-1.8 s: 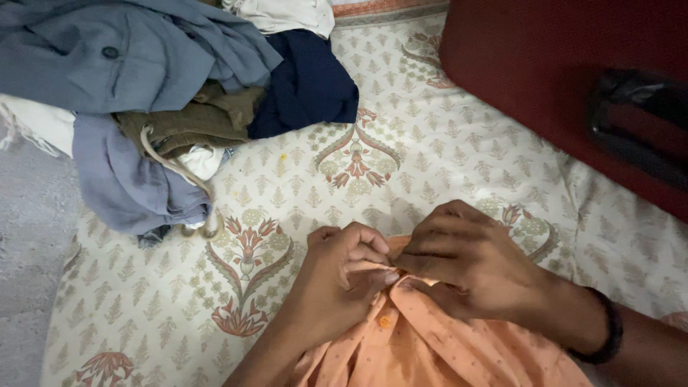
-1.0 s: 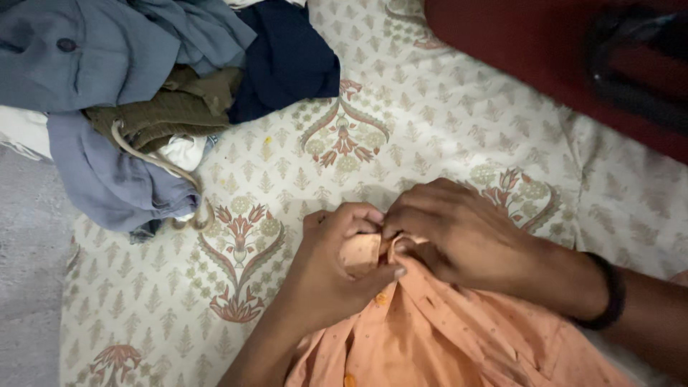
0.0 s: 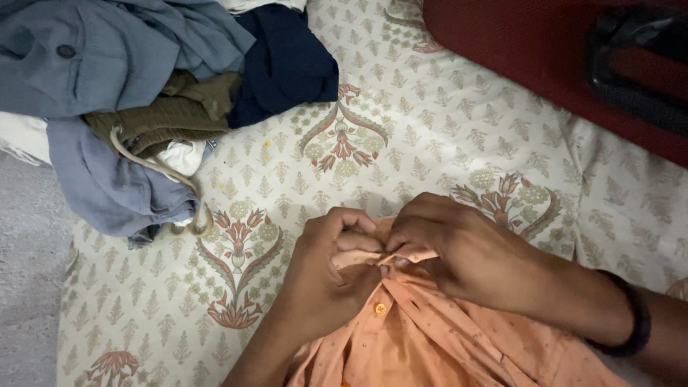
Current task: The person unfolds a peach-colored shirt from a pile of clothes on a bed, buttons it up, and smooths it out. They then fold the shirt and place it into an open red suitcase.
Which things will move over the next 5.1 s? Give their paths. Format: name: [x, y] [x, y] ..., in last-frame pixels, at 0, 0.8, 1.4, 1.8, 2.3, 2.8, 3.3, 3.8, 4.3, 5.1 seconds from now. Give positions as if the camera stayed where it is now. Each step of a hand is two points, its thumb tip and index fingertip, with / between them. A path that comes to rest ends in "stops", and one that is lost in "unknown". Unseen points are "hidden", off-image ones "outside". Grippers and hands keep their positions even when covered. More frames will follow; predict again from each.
peach dotted button-up shirt: [417, 353] [424, 360] [430, 362] [427, 362] [420, 371] outside outside outside outside outside
left hand: [379, 268]/[371, 227] [394, 271]/[391, 255] [390, 266]/[384, 251] [398, 265]/[371, 237] [389, 248]/[366, 231] [374, 310]/[356, 318] [397, 302]/[389, 294] [382, 284]/[386, 274] [389, 289]/[387, 282] [396, 299]/[393, 291]
right hand: [409, 275]/[394, 246] [415, 276]/[407, 251] [413, 258]/[412, 254] [406, 253]/[397, 238] [408, 310]/[442, 297] [412, 306]/[419, 286] [416, 270]/[415, 286] [405, 312]/[415, 293] [415, 319]/[425, 295] [421, 307]/[417, 284]

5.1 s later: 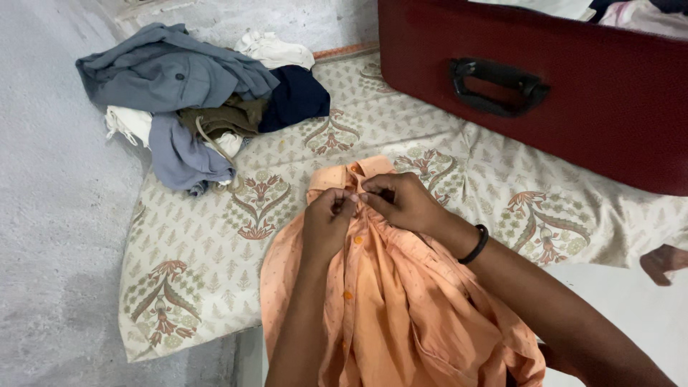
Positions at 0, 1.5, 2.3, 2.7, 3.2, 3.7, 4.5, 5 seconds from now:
peach dotted button-up shirt: [387, 288] [385, 290] [382, 290] [375, 295] [381, 302] [382, 299] [377, 293] [381, 292]
left hand: [353, 198]/[353, 199] [357, 202]/[358, 201] [353, 198]/[353, 199] [349, 226]/[341, 228] [354, 273]/[353, 271] [376, 269]/[373, 270] stops
right hand: [366, 198]/[364, 190] [367, 204]/[365, 205] [368, 197]/[369, 199] [387, 251]/[387, 239] [389, 260]/[394, 250] [381, 266]/[393, 269] [384, 272]/[383, 260] [392, 272]/[381, 266]

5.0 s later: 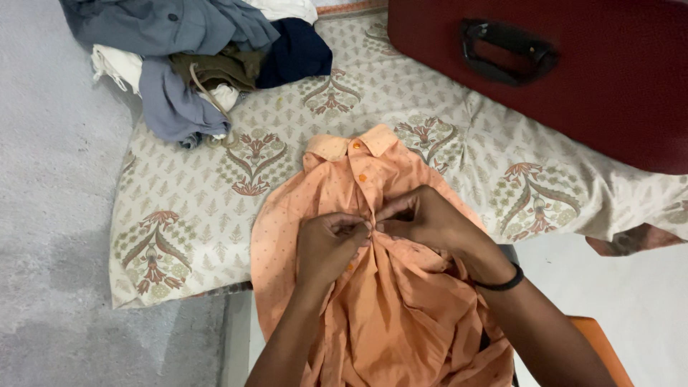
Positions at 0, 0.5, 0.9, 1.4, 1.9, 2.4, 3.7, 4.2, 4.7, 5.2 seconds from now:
left hand: [366, 225]/[367, 225] [366, 223]/[366, 225] [363, 222]/[368, 226] [361, 222]/[364, 224] [359, 226]/[355, 227] [356, 229]/[354, 229] [355, 271]/[344, 267] [365, 272]/[356, 269] [373, 296]/[370, 279] [377, 300]/[378, 284]
right hand: [386, 229]/[376, 223] [375, 230]/[373, 220] [373, 231]/[374, 222] [376, 226]/[377, 218] [372, 230]/[375, 223] [366, 234]/[379, 230] [387, 275]/[395, 264] [387, 276]/[397, 268] [383, 292]/[389, 285] [392, 298]/[398, 286]

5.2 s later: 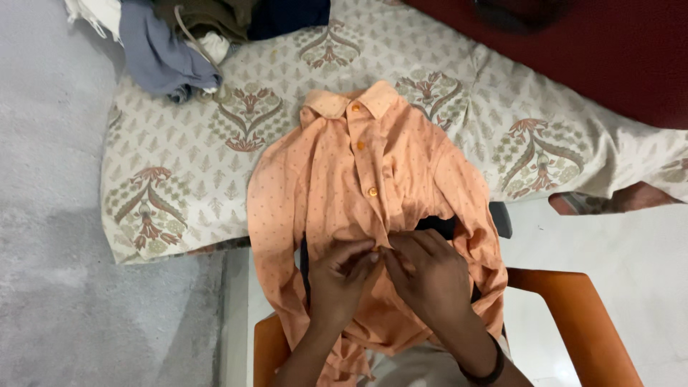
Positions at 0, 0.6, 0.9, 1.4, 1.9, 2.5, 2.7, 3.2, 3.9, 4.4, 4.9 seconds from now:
left hand: [371, 257]/[372, 242] [373, 252]/[373, 241] [377, 253]/[375, 242] [372, 246]/[370, 237] [375, 250]/[375, 240] [367, 240]/[374, 242] [369, 242]/[371, 239] [368, 241]/[371, 241] [367, 275]/[365, 264] [376, 292]/[376, 290] [376, 297]/[370, 289]
right hand: [387, 254]/[394, 242] [388, 254]/[391, 243] [391, 257]/[386, 245] [395, 251]/[385, 243] [384, 247]/[385, 238] [377, 253]/[382, 242] [380, 251]/[386, 244] [385, 245]/[381, 249] [402, 278]/[399, 264] [405, 298]/[407, 288] [388, 306]/[393, 291]

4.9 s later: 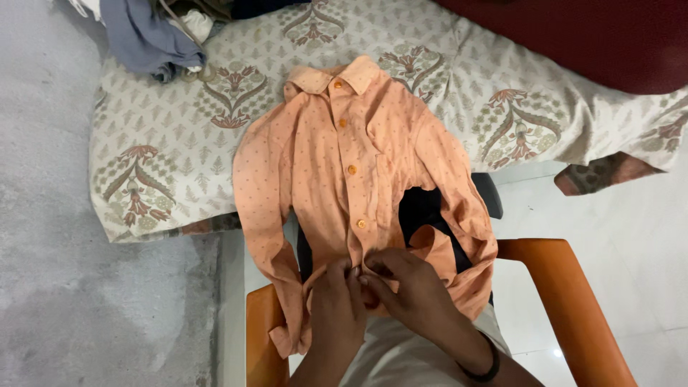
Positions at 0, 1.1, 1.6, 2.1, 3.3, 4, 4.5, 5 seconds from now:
left hand: [356, 272]/[351, 265] [354, 276]/[353, 270] [354, 271]/[352, 273] [352, 270]/[350, 272] [348, 274]/[350, 269] [353, 268]/[348, 270] [352, 272]/[354, 278] [348, 271]/[349, 273]
right hand: [366, 278]/[372, 264] [368, 275]/[369, 263] [366, 277]/[363, 268] [366, 275]/[362, 271] [362, 276]/[365, 269] [363, 279]/[363, 267] [363, 278]/[360, 279] [360, 283]/[366, 272]

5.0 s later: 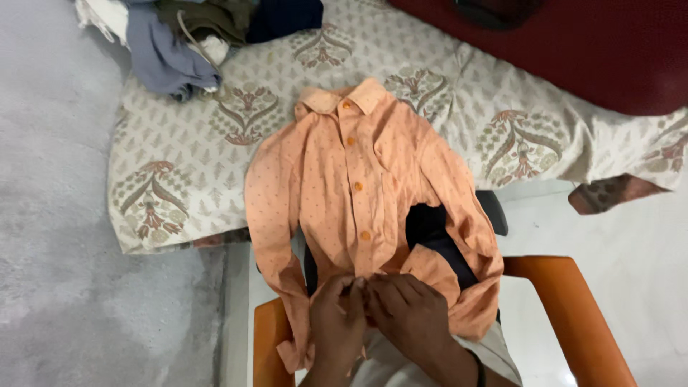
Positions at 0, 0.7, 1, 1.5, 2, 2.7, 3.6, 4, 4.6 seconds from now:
peach dotted button-up shirt: [359, 196] [358, 194] [361, 197] [360, 195] [362, 194] [350, 198] [366, 204] [367, 215] [363, 224]
left hand: [358, 283]/[359, 285] [355, 283]/[356, 285] [357, 290]/[360, 295] [355, 288]/[360, 294] [370, 281]/[360, 277] [296, 119]/[283, 113] [259, 169]/[239, 133] [206, 146]/[186, 119] [249, 198]/[225, 185]
right hand: [371, 295]/[376, 284] [372, 288]/[367, 289] [373, 290]/[369, 296] [374, 288]/[371, 293] [382, 279]/[386, 277] [378, 109]/[394, 92] [418, 85]/[410, 38] [441, 72]/[438, 91] [431, 121]/[434, 104]

